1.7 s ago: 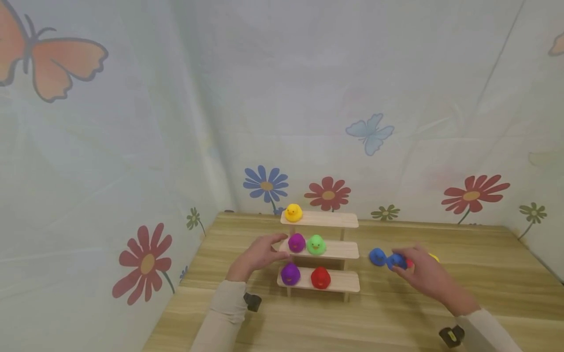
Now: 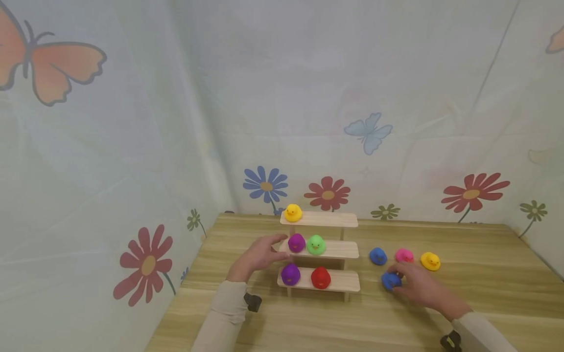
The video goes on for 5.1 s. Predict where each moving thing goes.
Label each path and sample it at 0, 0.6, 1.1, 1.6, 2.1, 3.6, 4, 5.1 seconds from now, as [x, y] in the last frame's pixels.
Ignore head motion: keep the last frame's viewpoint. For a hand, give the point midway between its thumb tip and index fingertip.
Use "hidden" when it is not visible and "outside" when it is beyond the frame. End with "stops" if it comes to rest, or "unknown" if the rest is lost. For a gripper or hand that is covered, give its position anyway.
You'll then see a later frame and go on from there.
right hand: [381, 279] [378, 278] [375, 276] [375, 275] [379, 272] [324, 247] [309, 242] [310, 245]

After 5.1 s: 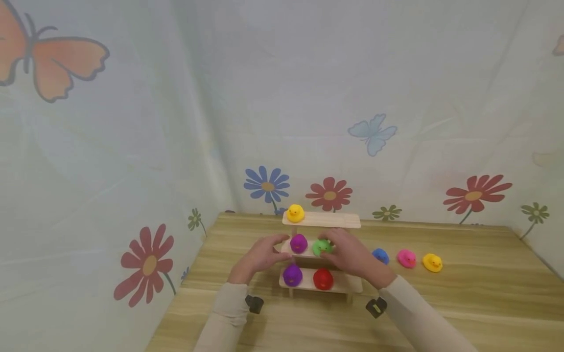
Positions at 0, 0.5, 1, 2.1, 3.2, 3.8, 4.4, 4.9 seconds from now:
green rubber duck: [322, 247] [351, 250] [377, 252] [416, 272] [418, 279] stops
right hand: [313, 246] [341, 248] [368, 249] [404, 266] [409, 278] [407, 278] [407, 280] [406, 275]

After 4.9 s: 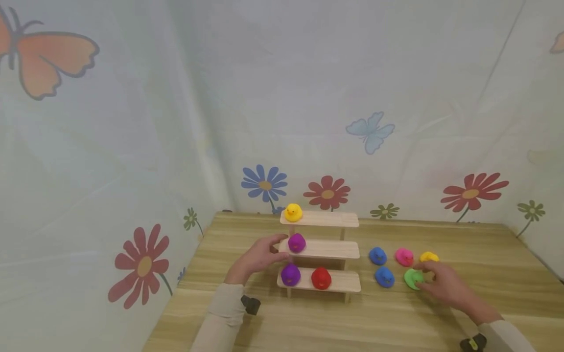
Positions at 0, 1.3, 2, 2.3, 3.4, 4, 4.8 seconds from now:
right hand: [403, 274] [362, 276] [334, 277] [323, 280] [311, 280] [311, 279] [318, 277]

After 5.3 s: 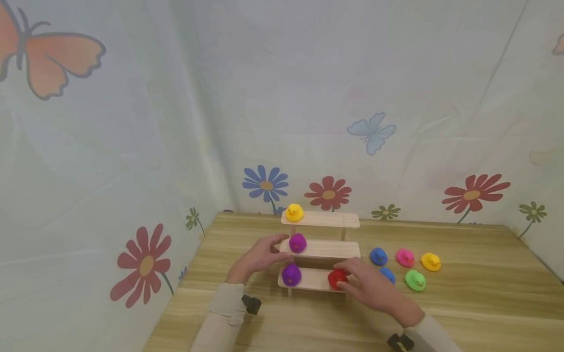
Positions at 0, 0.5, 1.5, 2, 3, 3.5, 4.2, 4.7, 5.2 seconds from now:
red rubber duck: [337, 279] [348, 279] [376, 273] [393, 274] [429, 273] [440, 276] [446, 281] stops
right hand: [328, 273] [337, 275] [365, 270] [383, 269] [420, 273] [429, 275] [433, 280] [434, 283] [435, 285]

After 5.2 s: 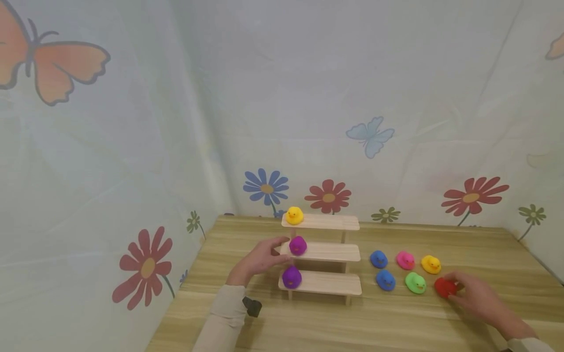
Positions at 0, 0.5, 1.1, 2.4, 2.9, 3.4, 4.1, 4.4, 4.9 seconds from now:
right hand: [435, 287] [432, 285] [432, 284] [390, 265] [371, 256] [353, 250] [336, 247] [329, 243] [316, 235]

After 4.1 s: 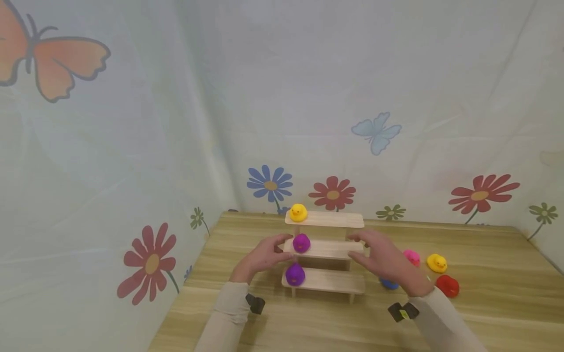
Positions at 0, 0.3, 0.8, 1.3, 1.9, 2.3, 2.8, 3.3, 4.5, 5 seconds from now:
yellow rubber duck: [298, 213] [298, 213] [298, 213] [298, 213] [298, 213] [298, 213] [298, 213] [300, 212] [332, 223] [342, 227]
right hand: [340, 245] [333, 241] [320, 233] [310, 221] [300, 214] [295, 212] [289, 211] [291, 212] [324, 220] [335, 225]

